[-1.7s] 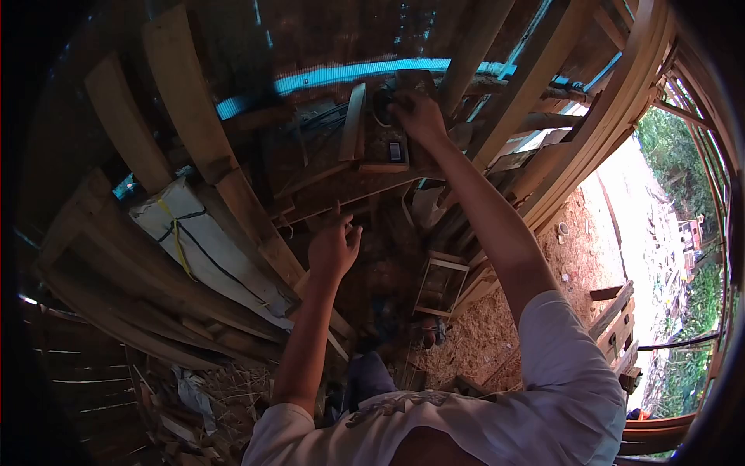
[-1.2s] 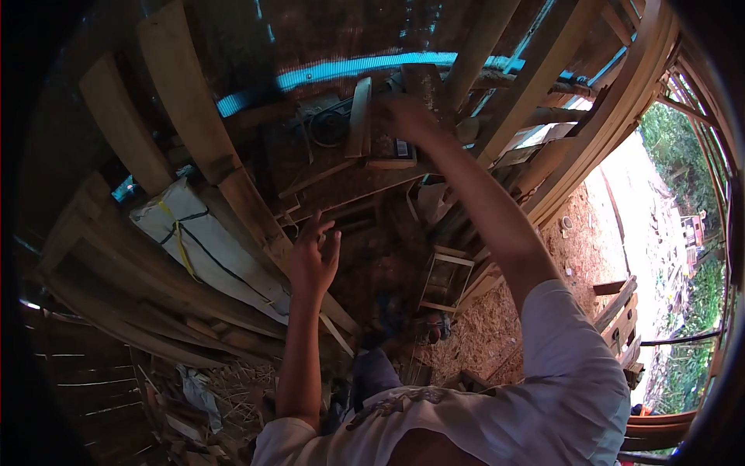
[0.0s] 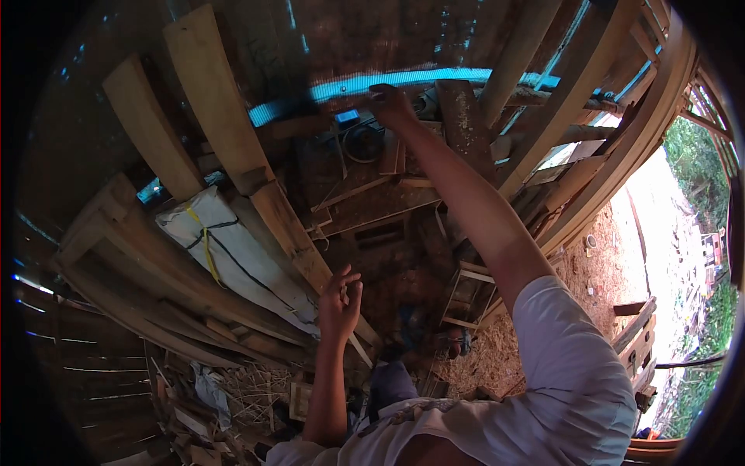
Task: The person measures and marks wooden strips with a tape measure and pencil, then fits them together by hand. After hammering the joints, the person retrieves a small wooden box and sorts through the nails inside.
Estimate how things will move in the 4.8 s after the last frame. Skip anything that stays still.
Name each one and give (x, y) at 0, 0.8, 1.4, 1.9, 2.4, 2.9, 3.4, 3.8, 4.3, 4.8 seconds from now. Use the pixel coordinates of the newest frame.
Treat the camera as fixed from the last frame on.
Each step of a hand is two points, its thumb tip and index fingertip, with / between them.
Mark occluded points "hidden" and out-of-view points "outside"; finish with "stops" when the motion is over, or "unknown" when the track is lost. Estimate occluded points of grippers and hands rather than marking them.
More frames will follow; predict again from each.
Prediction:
small wooden box of nails: (421, 161) (421, 161) (421, 161) (425, 157) (430, 187) (428, 286) (484, 347) (536, 397) (557, 452) outside
short thin wooden stick: (345, 292) (362, 306) (354, 309) (352, 309) (362, 306) (393, 353) (445, 388) (496, 424) (533, 465) outside
left hand: (359, 283)/(349, 267) (377, 299)/(375, 290) (368, 299)/(367, 293) (366, 301)/(365, 296) (377, 296)/(378, 291) (396, 300)/(401, 308) (473, 350)/(466, 359) (529, 397)/(522, 398) (557, 449)/(552, 451) outside
right hand: (363, 102)/(370, 95) (428, 154)/(420, 148) (435, 138)/(425, 129) (430, 188)/(419, 177) (438, 224)/(426, 211) (453, 329)/(443, 319) (486, 375)/(484, 365) (537, 409)/(548, 391) (554, 464)/(558, 461) outside

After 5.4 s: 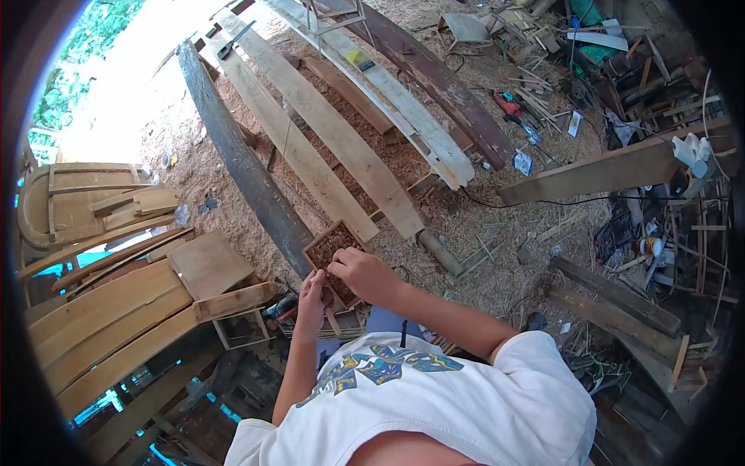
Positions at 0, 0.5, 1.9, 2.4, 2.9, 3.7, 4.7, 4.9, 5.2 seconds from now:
small wooden box of nails: (336, 260) (322, 265) (185, 240) (173, 229) (154, 232) (126, 251) (116, 177) (115, 144) (118, 111)
short thin wooden stick: (332, 319) (320, 326) (172, 289) (164, 269) (145, 272) (125, 286) (108, 207) (105, 172) (106, 135)
left hand: (319, 271)/(321, 280) (300, 276)/(309, 282) (168, 246)/(174, 246) (161, 238)/(165, 242) (141, 241)/(146, 241) (117, 259)/(121, 261) (106, 182)/(109, 185) (105, 149)/(108, 152) (109, 116)/(110, 118)
right hand: (344, 276)/(336, 271) (322, 269)/(315, 262) (172, 236)/(167, 231) (159, 234)/(153, 234) (139, 241)/(136, 241) (120, 256)/(118, 253) (103, 177)/(102, 173) (109, 142)/(107, 140) (110, 108)/(110, 107)

